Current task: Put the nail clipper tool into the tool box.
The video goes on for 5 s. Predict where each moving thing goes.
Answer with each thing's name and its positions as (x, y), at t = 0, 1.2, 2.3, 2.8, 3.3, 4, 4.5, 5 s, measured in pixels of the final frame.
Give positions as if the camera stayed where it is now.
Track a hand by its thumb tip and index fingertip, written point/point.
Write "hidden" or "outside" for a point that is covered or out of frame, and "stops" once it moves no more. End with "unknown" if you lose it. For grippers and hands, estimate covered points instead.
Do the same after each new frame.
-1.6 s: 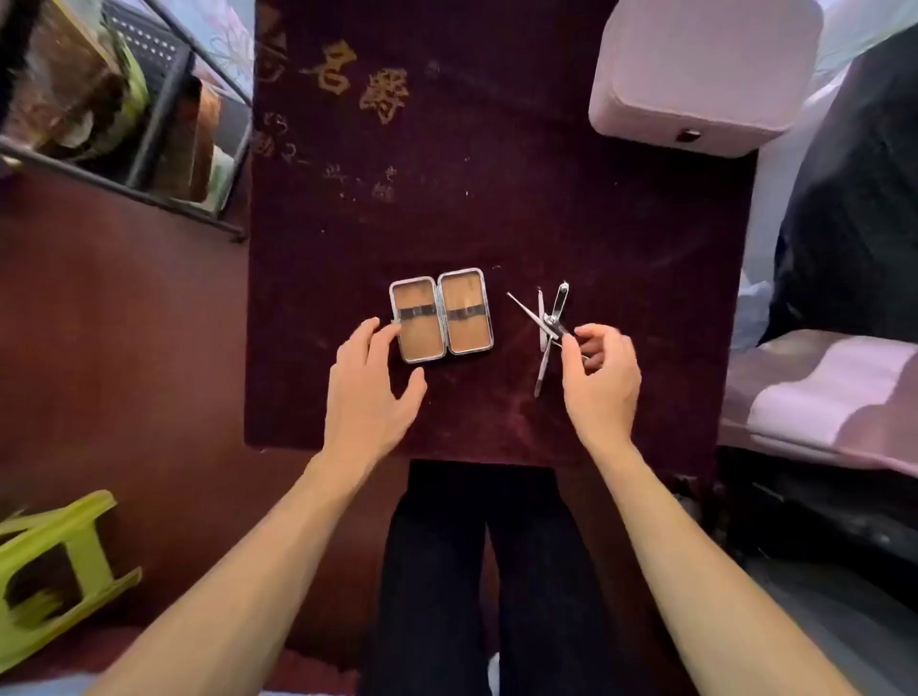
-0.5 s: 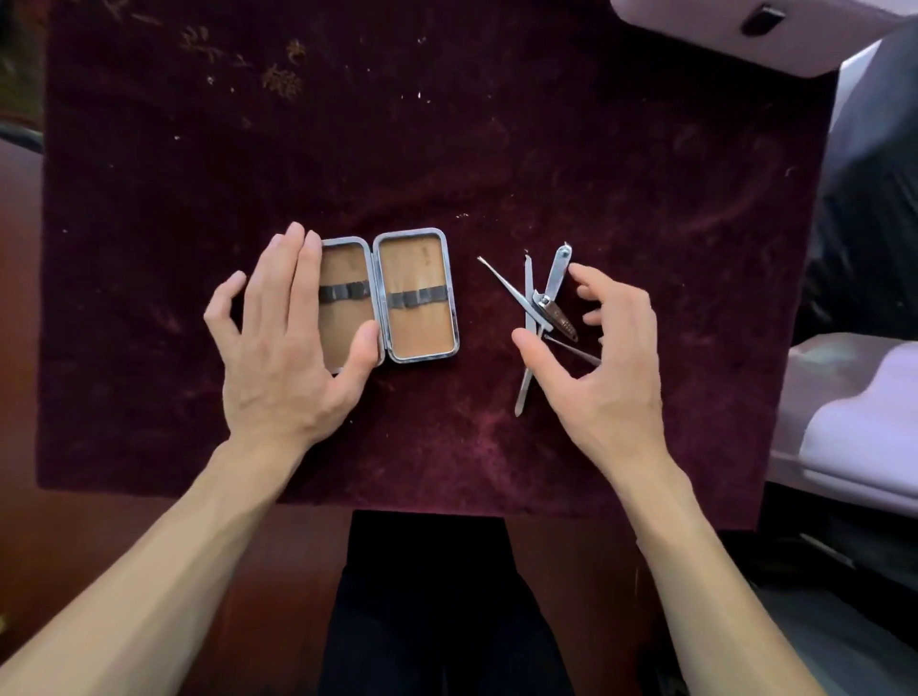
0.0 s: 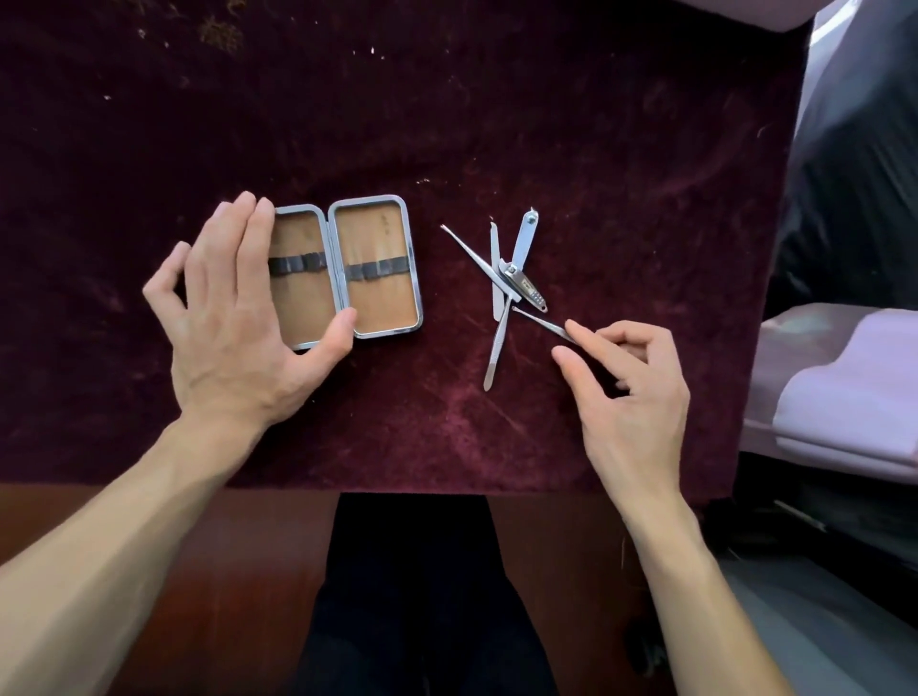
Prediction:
thin metal manicure pick: (554, 329) (557, 340) (409, 311) (399, 282) (398, 269) (398, 256) stops
left hand: (344, 308)/(248, 205) (369, 325)/(245, 207) (353, 308)/(252, 203) (355, 310)/(254, 201) (352, 309)/(255, 203) stops
right hand: (562, 354)/(569, 324) (565, 358)/(567, 328) (405, 305)/(422, 329) (409, 300)/(436, 333) (407, 302)/(431, 335) (410, 294)/(430, 338) (432, 323)/(449, 348) (432, 300)/(466, 279)

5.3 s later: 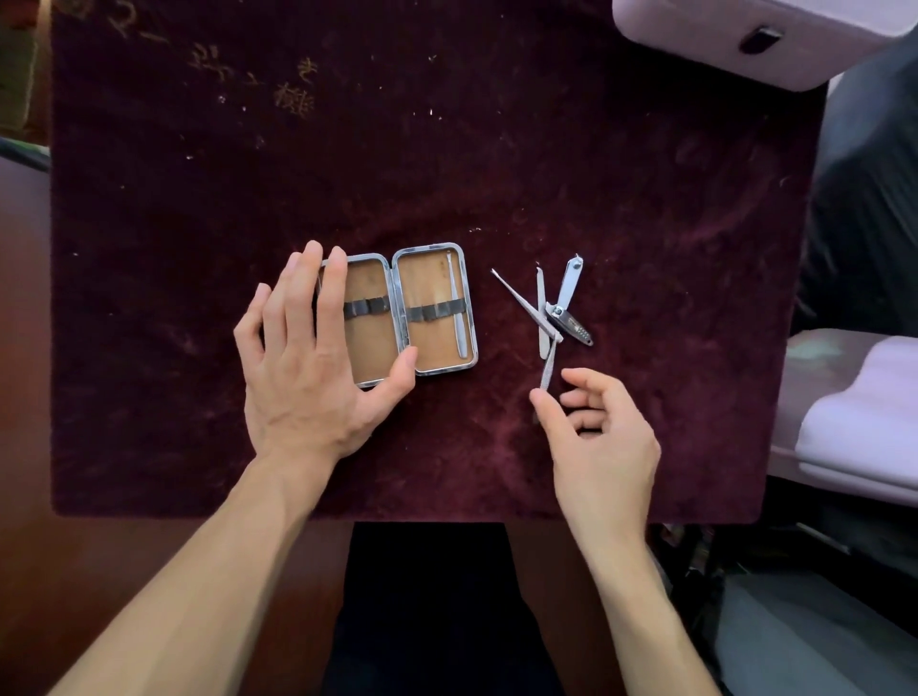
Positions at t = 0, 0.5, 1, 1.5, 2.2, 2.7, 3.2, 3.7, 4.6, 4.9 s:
metal ear pick: (526, 304) (525, 309) (521, 319) (470, 368) (465, 365) (446, 344) (444, 324) (443, 313) (443, 305) (442, 305)
right hand: (539, 390)/(562, 374) (531, 332)/(540, 302) (527, 332)/(529, 336) (473, 377)/(475, 384) (470, 381)/(471, 385) (449, 378)/(488, 327) (453, 363)/(494, 318) (452, 348)/(478, 324) (452, 340)/(479, 326) (459, 337)/(480, 325)

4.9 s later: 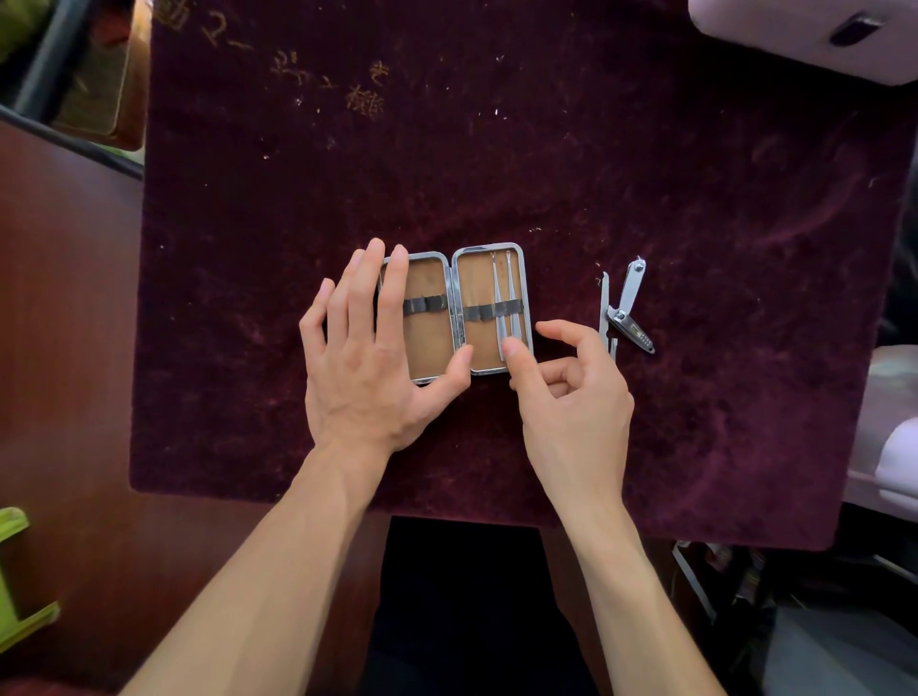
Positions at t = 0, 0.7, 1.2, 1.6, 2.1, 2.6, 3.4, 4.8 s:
flat metal nail file: (604, 314) (604, 314) (604, 314) (604, 314) (604, 314) (598, 321) (506, 363) (489, 324)
metal cuticle pusher: (614, 350) (614, 350) (635, 396) (635, 399) (634, 377) (613, 382) stops
left hand: (461, 343)/(386, 249) (450, 336)/(384, 251) stops
right hand: (516, 337)/(536, 326) (604, 410)/(635, 388) (604, 413)/(610, 422) (603, 408)/(614, 414) (611, 379)/(630, 358) (604, 349)/(604, 349) (522, 385)/(508, 394) (500, 361)/(531, 339)

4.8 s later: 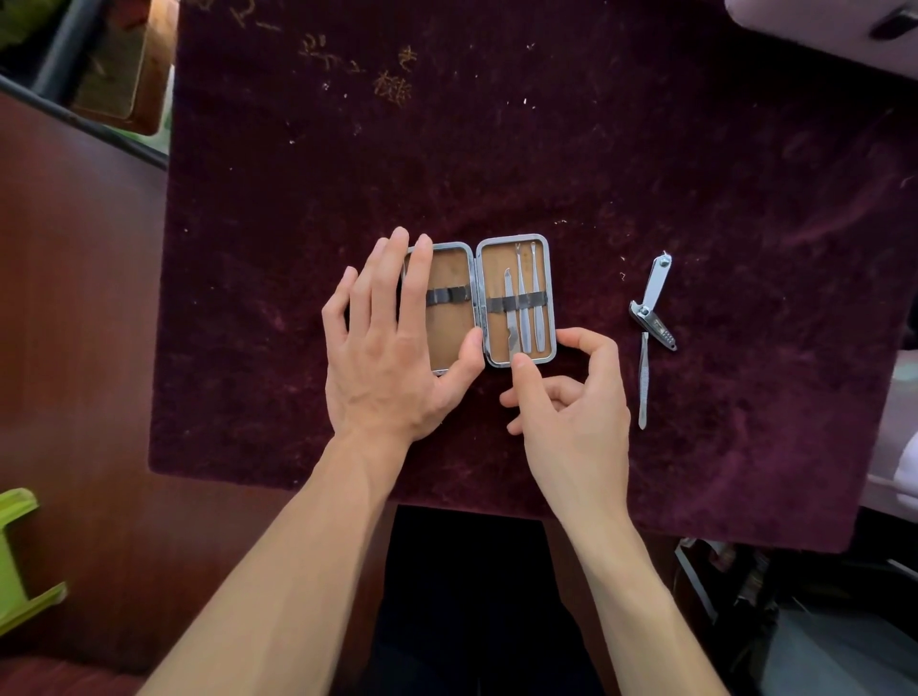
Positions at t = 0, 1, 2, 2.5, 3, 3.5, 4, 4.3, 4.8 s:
flat metal nail file: (512, 316) (509, 301) stops
metal cuticle pusher: (644, 380) (644, 380) (644, 380) (657, 374) (581, 360) (504, 351) (496, 326) (497, 331) (496, 318)
right hand: (523, 353)/(554, 332) (516, 338)/(551, 334) (555, 346)/(584, 334) (638, 388)/(645, 381) (569, 378)/(569, 375) (502, 372)/(508, 367) (497, 348)/(499, 347) (511, 385)/(521, 340) (507, 382)/(508, 340)

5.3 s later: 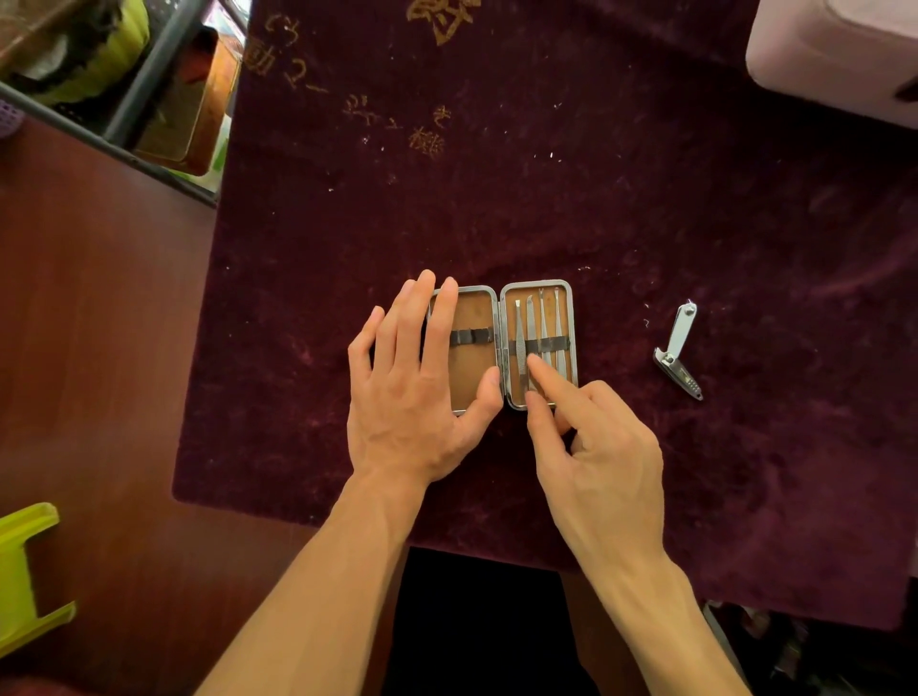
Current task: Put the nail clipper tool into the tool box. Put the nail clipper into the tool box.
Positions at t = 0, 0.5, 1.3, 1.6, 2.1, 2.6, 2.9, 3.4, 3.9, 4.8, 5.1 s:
silver straight nail clipper: (681, 330) (681, 330) (681, 330) (681, 330) (681, 330) (681, 330) (684, 325) (640, 319) (530, 337) (537, 410) (536, 416)
left hand: (486, 364)/(437, 283) (486, 365)/(437, 282) (486, 362)/(437, 282) (488, 364)/(437, 282) (486, 366)/(437, 281) (485, 365)/(435, 283) (485, 365)/(435, 283) (489, 365)/(437, 284) (437, 330)/(422, 275) (536, 399)/(546, 388) (532, 421)/(544, 398)
right hand: (532, 403)/(534, 357) (527, 380)/(523, 331) (526, 373)/(520, 329) (527, 372)/(517, 328) (585, 371)/(590, 332) (721, 334)/(723, 311) (665, 326)/(693, 297) (634, 313)/(641, 283) (539, 345)/(535, 299) (551, 435)/(551, 398) (551, 434)/(562, 401)

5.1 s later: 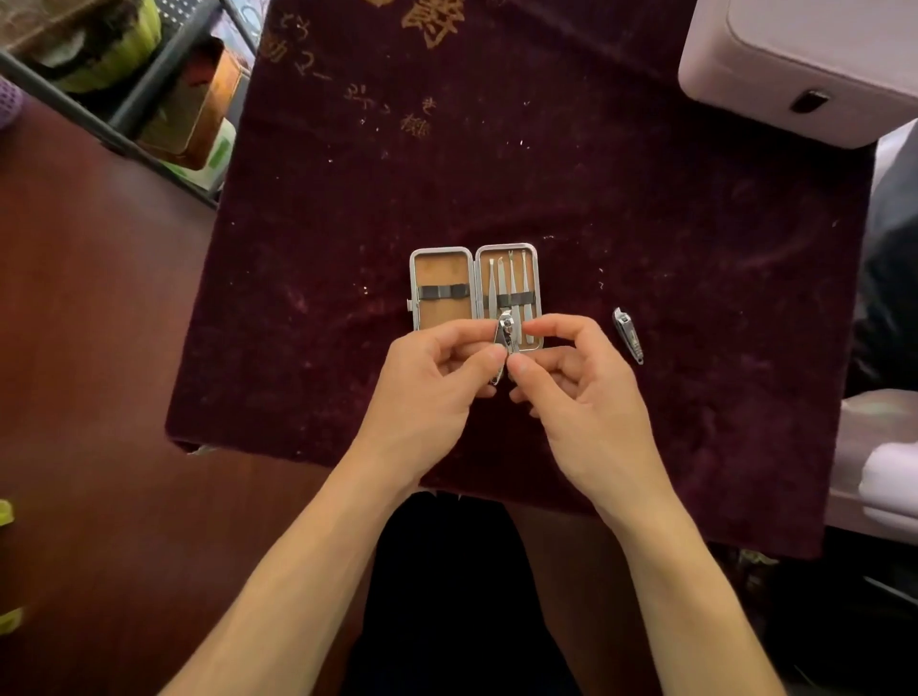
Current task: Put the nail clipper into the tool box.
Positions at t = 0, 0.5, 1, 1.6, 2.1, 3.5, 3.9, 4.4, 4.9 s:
silver straight nail clipper: (503, 343) (479, 344) (438, 300) (431, 233) (423, 259) (432, 296) stops
left hand: (499, 349)/(510, 326) (477, 355)/(483, 339) (438, 310)/(443, 295) (439, 335)/(401, 283) (455, 348)/(399, 287) (443, 347)/(400, 290) (430, 346)/(398, 290) (430, 346)/(398, 290) (442, 349)/(402, 289)
right hand: (515, 358)/(525, 328) (489, 329)/(476, 311) (450, 255)/(431, 247) (437, 191)/(422, 189) (429, 218)/(413, 221) (452, 326)/(441, 314) (426, 309)/(438, 299) (427, 309)/(435, 287) (430, 307)/(440, 280)

